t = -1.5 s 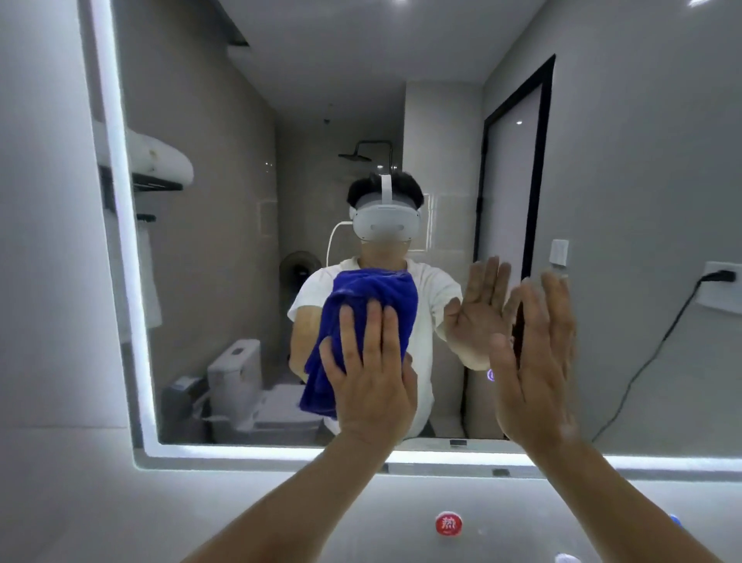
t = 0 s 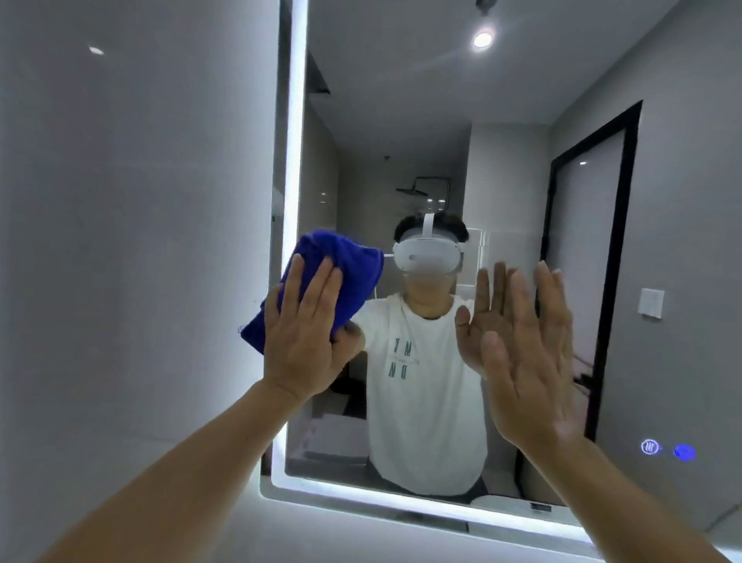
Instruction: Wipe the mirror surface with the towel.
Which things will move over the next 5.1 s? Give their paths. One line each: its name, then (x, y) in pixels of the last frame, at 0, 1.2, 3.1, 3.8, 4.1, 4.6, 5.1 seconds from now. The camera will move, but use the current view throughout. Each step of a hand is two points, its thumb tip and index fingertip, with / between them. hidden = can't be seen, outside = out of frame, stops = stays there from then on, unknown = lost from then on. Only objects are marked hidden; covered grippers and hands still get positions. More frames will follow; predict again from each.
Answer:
blue towel: (319, 290) (425, 229) (345, 135) (292, 94) (372, 78) (614, 98) outside
left hand: (342, 314)/(333, 265) (459, 254)/(442, 194) (355, 175)/(369, 119) (323, 113)/(303, 49) (404, 99)/(395, 33) (644, 133)/(676, 58) outside
right hand: (497, 327)/(520, 272) (603, 305)/(629, 251) (495, 199)/(544, 134) (467, 156)/(489, 95) (564, 168)/(598, 108) outside outside

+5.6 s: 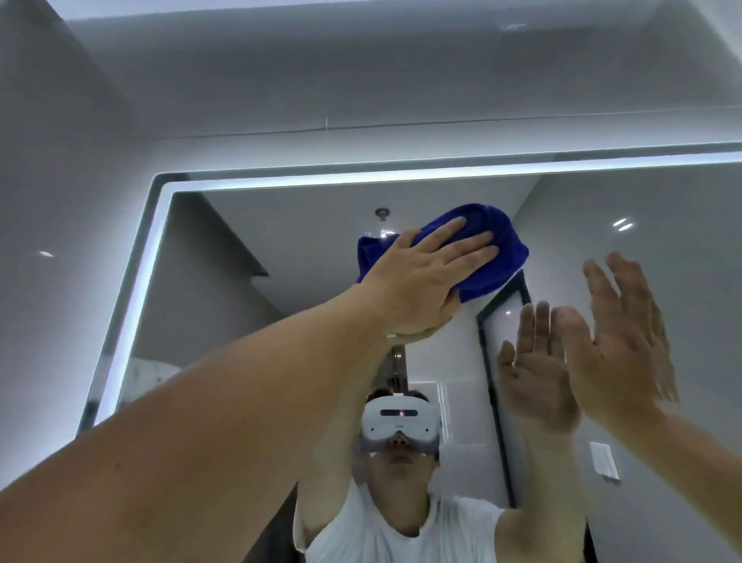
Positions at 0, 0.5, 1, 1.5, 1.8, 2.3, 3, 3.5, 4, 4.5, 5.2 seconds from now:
blue towel: (446, 255) (212, 215) (140, 216) (284, 195) (340, 204) (497, 288) (423, 299) (305, 240) (467, 232) (610, 459) (391, 340)
left hand: (461, 283)/(485, 248) (227, 232)/(230, 188) (169, 216)/(153, 174) (306, 197)/(310, 154) (365, 207)/(370, 164) (528, 331)/(549, 281) (439, 337)/(452, 287) (335, 238)/(324, 192) (504, 250)/(504, 203) (658, 536)/(683, 466) (406, 388)/(428, 329)
right hand: (568, 306)/(589, 258) (363, 280)/(397, 230) (257, 246)/(284, 193) (437, 253)/(453, 193) (560, 267)/(576, 207) (695, 310)/(696, 260) (679, 352)/(675, 299) (555, 334)/(564, 265) (684, 343)/(659, 281) outside outside

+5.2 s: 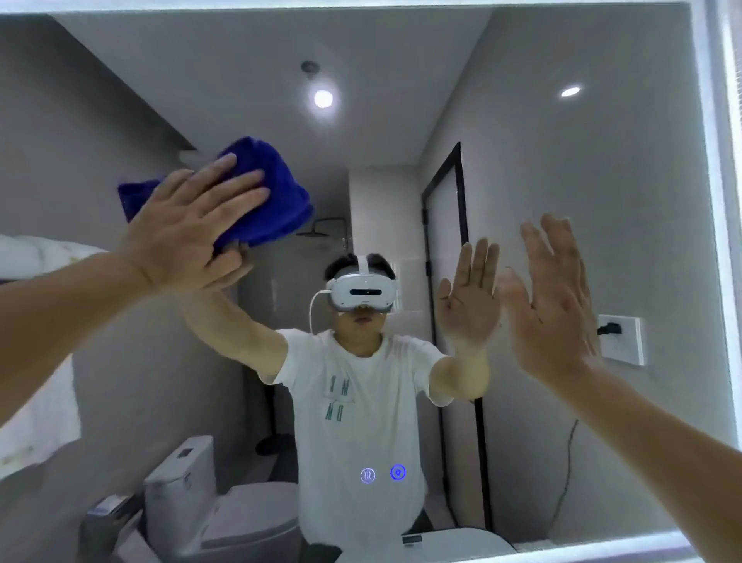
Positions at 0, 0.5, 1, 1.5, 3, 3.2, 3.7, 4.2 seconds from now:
blue towel: (226, 197) (378, 206) (463, 367) (219, 365) (219, 389) (169, 440) (221, 479) (244, 498)
left hand: (248, 242)/(267, 186) (416, 228)/(406, 167) (457, 410)/(505, 380) (257, 393)/(257, 348) (258, 419)/(241, 370) (200, 462)/(171, 421) (261, 484)/(229, 449) (246, 543)/(271, 505)
right hand: (510, 269)/(528, 219) (600, 282)/(609, 234) (620, 306)/(635, 263) (462, 348)/(479, 302) (478, 387)/(497, 336) (458, 395)/(477, 341) (474, 425)/(490, 374) (421, 428)/(432, 382)

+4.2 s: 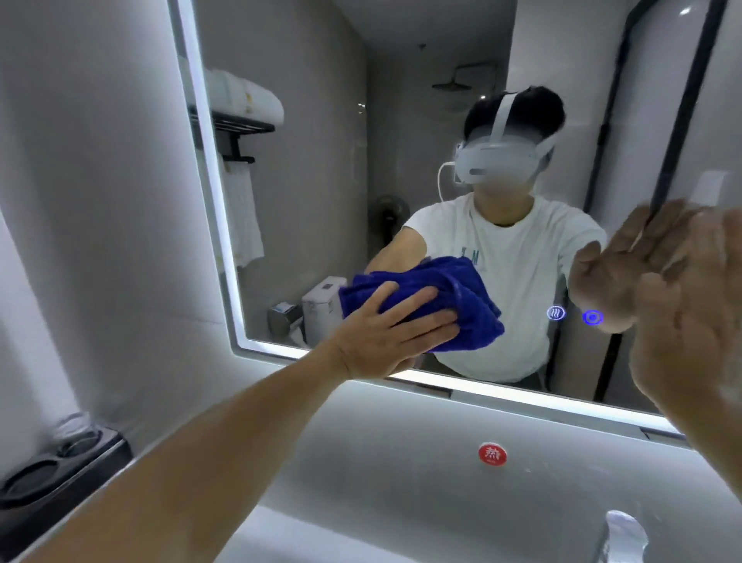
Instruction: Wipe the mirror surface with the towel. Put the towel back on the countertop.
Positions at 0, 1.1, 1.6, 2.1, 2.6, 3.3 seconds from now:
blue towel: (424, 306) (191, 283) outside outside outside outside
left hand: (423, 340)/(450, 317) (199, 316)/(198, 271) outside/(268, 512) outside outside outside
right hand: (657, 272)/(671, 231) (299, 322)/(313, 266) (273, 535)/(265, 548) outside outside outside

